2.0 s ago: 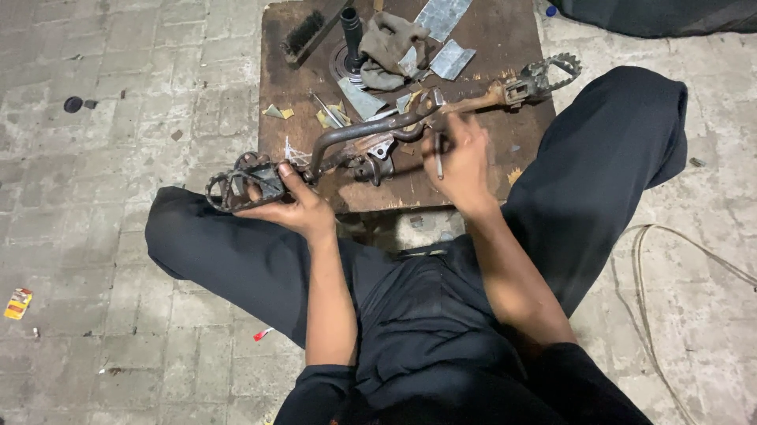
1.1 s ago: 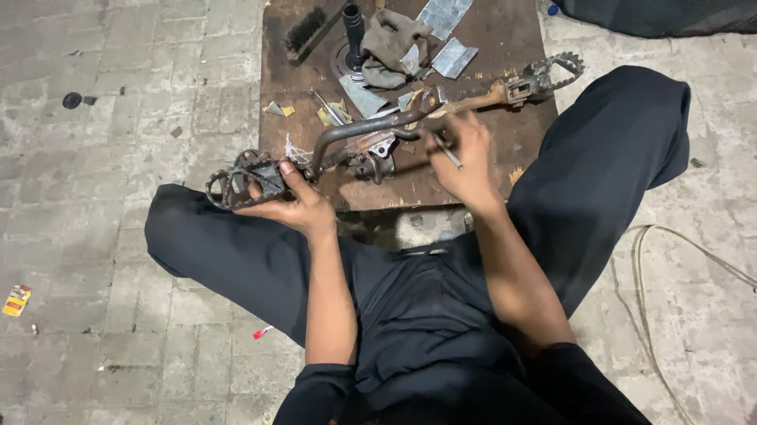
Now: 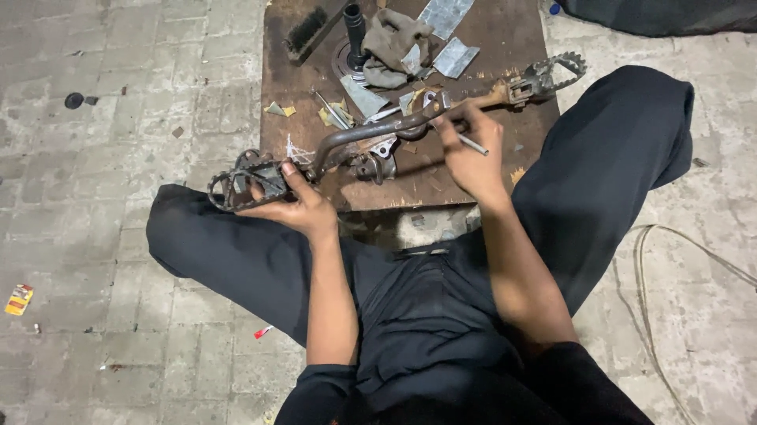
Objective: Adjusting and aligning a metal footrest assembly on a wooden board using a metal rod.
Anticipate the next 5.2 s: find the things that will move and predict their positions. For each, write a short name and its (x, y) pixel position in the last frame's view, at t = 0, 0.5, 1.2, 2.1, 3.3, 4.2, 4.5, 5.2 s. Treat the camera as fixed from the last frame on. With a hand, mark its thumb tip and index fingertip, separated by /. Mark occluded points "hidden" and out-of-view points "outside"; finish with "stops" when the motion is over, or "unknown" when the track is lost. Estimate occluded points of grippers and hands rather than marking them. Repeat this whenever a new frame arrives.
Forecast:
left hand: (287, 165)/(226, 204) (283, 166)/(221, 204) (284, 165)/(222, 202) (287, 161)/(224, 202) (287, 163)/(226, 205) (347, 175)/(216, 201) (328, 152)/(207, 202) (320, 155)/(212, 198)

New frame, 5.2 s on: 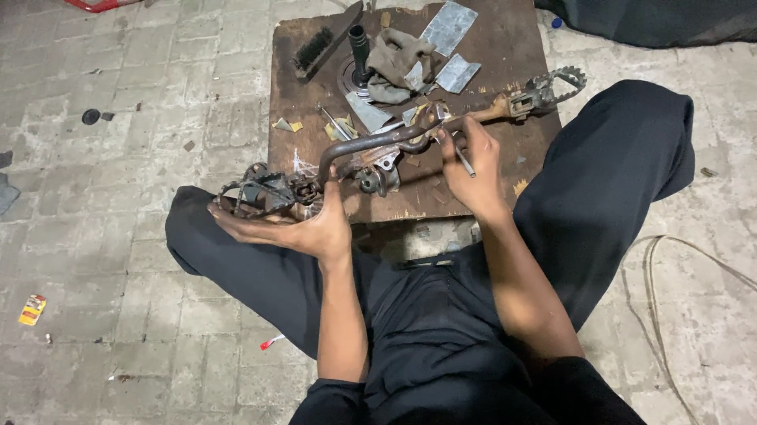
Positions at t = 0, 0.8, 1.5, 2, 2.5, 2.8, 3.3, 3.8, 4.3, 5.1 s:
left hand: (323, 166)/(219, 207) (326, 165)/(221, 189) (329, 172)/(222, 205) (329, 171)/(234, 198) (321, 175)/(237, 211) (318, 180)/(240, 217) (318, 177)/(236, 214) (319, 175)/(257, 182) (299, 177)/(298, 173) (304, 187)/(298, 180)

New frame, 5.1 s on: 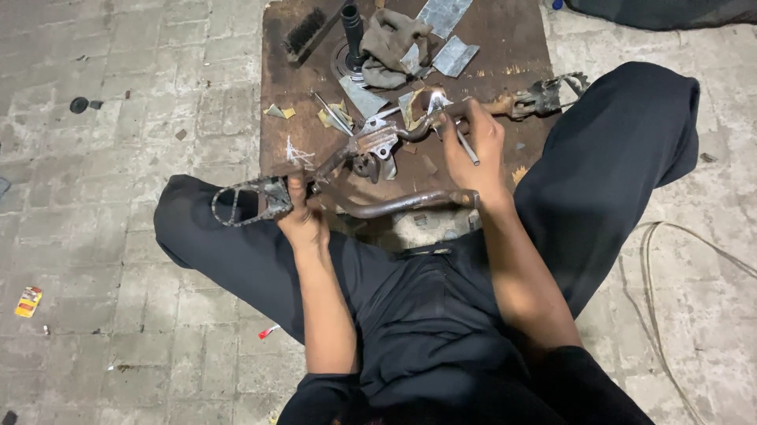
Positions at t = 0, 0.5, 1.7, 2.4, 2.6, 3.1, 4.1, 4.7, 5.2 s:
thin silver metal rod tool: (466, 144) (458, 140) (453, 138) (453, 123) (451, 131) (453, 130) (451, 132) (452, 148) (452, 165)
left hand: (300, 179)/(294, 171) (282, 169)/(289, 151) (282, 155)/(287, 156) (276, 126)/(266, 104) (279, 138)/(271, 133) (277, 129)/(270, 130) (285, 132)/(282, 134) (339, 143)/(329, 124) (333, 140)/(341, 169)
right hand: (447, 119)/(449, 120) (439, 117)/(448, 120) (437, 120)/(448, 115) (442, 114)/(454, 102) (439, 117)/(448, 103) (441, 112)/(445, 113) (438, 111)/(446, 114) (439, 127)/(442, 128) (428, 156)/(424, 146)

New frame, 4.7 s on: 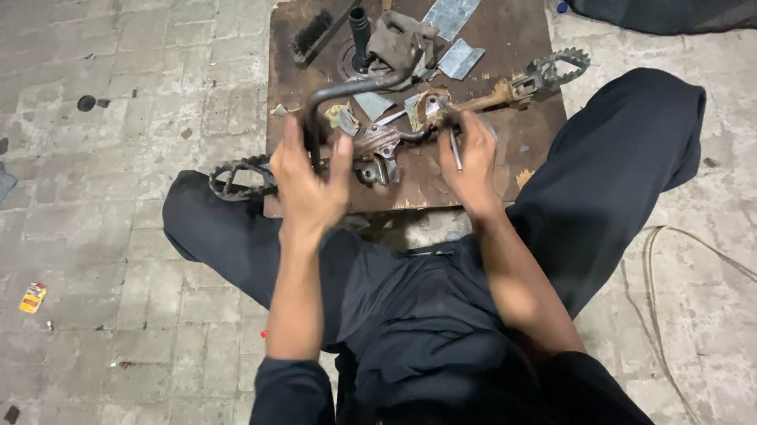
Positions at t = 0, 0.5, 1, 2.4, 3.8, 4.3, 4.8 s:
rusty metal footrest assembly with kickstand: (386, 137) (389, 140) (388, 144) (392, 141) (398, 146) stops
thin silver metal rod tool: (454, 149) (454, 165) (468, 161) (456, 135) (464, 160) (522, 137) (585, 204)
left hand: (342, 140)/(333, 122) (337, 138)/(344, 166) (351, 163)/(359, 196) (368, 179)/(369, 205) (440, 227)/(431, 211) (436, 232)/(425, 218) (436, 226)/(422, 215)
right hand: (442, 127)/(445, 128) (430, 156)/(427, 146) (430, 151)/(428, 141) (433, 128)/(433, 113) (440, 133)/(436, 136) (531, 108)/(481, 114) (573, 179)/(553, 195)

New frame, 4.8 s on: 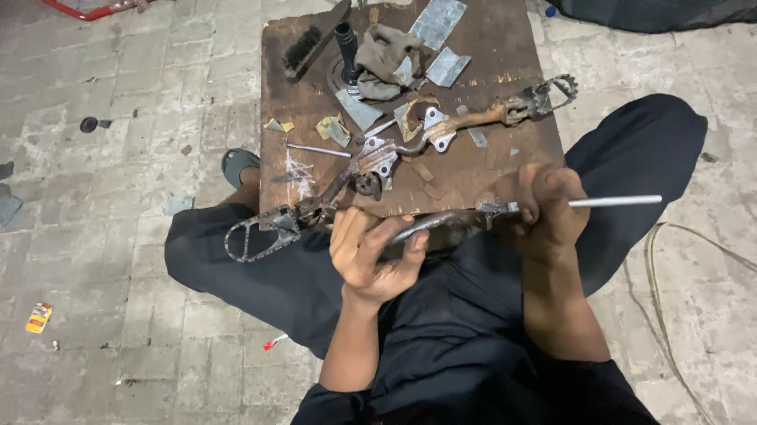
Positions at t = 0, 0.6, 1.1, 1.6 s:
thin silver metal rod tool: (574, 204) (502, 306) (531, 319) (514, 317)
right hand: (560, 180)/(542, 196) (477, 275)/(464, 264) (483, 293)/(492, 308) (480, 283)/(466, 297)

